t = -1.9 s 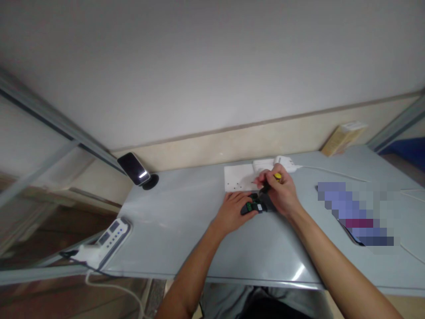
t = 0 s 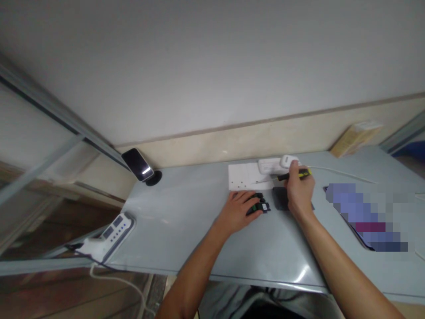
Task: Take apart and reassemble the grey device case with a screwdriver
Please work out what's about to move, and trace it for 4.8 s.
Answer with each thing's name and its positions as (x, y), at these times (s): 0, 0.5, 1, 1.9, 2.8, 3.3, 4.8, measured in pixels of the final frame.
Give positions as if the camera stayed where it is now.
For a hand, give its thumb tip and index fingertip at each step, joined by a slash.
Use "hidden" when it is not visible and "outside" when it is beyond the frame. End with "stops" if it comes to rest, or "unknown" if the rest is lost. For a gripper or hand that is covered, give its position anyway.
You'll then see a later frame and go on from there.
black and yellow screwdriver: (284, 177) (289, 182) (286, 186) (281, 187) (260, 179) (261, 183) (263, 187)
right hand: (295, 160)/(290, 173) (297, 162)/(294, 176) (279, 172)/(285, 183) (275, 175)/(279, 185) (250, 175)/(248, 166) (265, 169)/(255, 177) (262, 172)/(259, 179)

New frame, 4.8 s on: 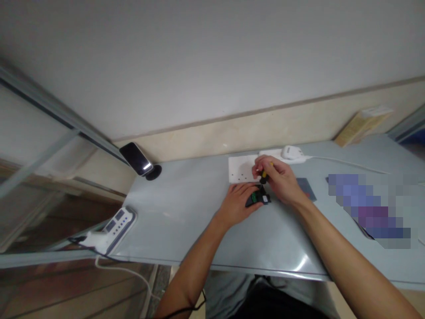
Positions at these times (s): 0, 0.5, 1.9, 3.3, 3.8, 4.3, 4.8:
black and yellow screwdriver: (264, 178) (272, 174) (264, 175) (278, 161) (270, 168) stops
left hand: (263, 204)/(261, 191) (263, 203)/(261, 191) (263, 203)/(260, 191) (261, 202)/(261, 194) (246, 187)/(247, 180) (245, 185)/(246, 186) (245, 186)/(247, 185)
right hand: (263, 162)/(260, 170) (279, 154)/(274, 166) (273, 156)/(261, 166) (285, 149)/(284, 151) (285, 149)/(281, 156) (281, 150)/(278, 157) (278, 151)/(271, 155)

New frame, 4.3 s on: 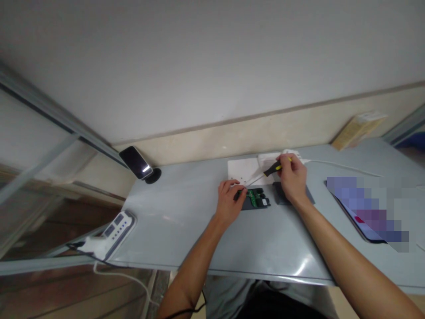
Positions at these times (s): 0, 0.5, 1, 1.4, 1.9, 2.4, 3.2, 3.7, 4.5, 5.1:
black and yellow screwdriver: (268, 172) (266, 171) (261, 175) (257, 176) (240, 179) (249, 175) (249, 178) stops
left hand: (244, 188)/(245, 189) (244, 189)/(246, 188) (235, 183)/(240, 185) (239, 186)/(243, 190) stops
right hand: (280, 154)/(277, 161) (277, 155)/(269, 159) (266, 162)/(263, 165) (261, 165)/(258, 167) (236, 175)/(235, 176) (256, 161)/(246, 166) (252, 165)/(251, 167) (250, 166)/(250, 168) (252, 165)/(250, 167) (251, 168)/(252, 169)

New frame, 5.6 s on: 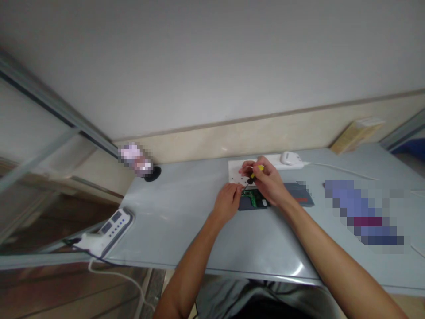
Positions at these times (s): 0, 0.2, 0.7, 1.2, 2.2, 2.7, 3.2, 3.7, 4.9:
right hand: (255, 167)/(256, 169) (262, 161)/(252, 168) (251, 164)/(250, 169) (246, 170)/(245, 173) (254, 165)/(254, 170) (258, 162)/(255, 167) (262, 162)/(255, 170) (254, 168)/(252, 169) (260, 163)/(256, 171)

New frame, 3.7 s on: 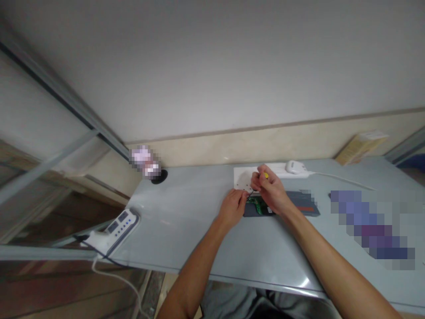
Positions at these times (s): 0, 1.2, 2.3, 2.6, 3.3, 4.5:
black and yellow screwdriver: (259, 184) (258, 184) (259, 184) (257, 186) (257, 184) (305, 181)
left hand: (245, 193)/(250, 197) (245, 193)/(250, 197) (246, 193)/(250, 198) (246, 194)/(251, 197) (244, 197)/(250, 195) (252, 203)/(253, 196)
right hand: (261, 174)/(259, 175) (267, 169)/(262, 177) (270, 167)/(261, 174) (258, 174)/(260, 178) (262, 172)/(256, 175) (315, 160)/(304, 161)

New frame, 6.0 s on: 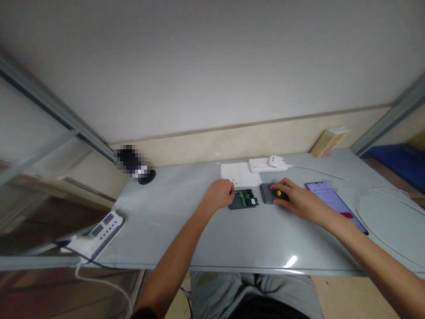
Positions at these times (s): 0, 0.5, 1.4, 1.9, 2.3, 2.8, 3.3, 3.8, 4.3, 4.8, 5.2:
black and yellow screwdriver: (277, 191) (277, 193) (277, 193) (271, 176) (242, 177) (240, 178) (236, 177) (237, 178) (237, 180) (236, 178) (241, 175)
left hand: (230, 193)/(232, 195) (229, 192)/(232, 193) (230, 188)/(230, 193) (236, 207)/(233, 190) stops
right hand: (275, 198)/(268, 189) (275, 199)/(268, 190) (275, 198)/(268, 190) (260, 170)/(259, 176) (242, 164)/(243, 170) (238, 165)/(239, 172) (233, 168)/(234, 174) (232, 175)/(234, 174) (231, 176)/(233, 176) (233, 173)/(234, 173) (248, 164)/(237, 169)

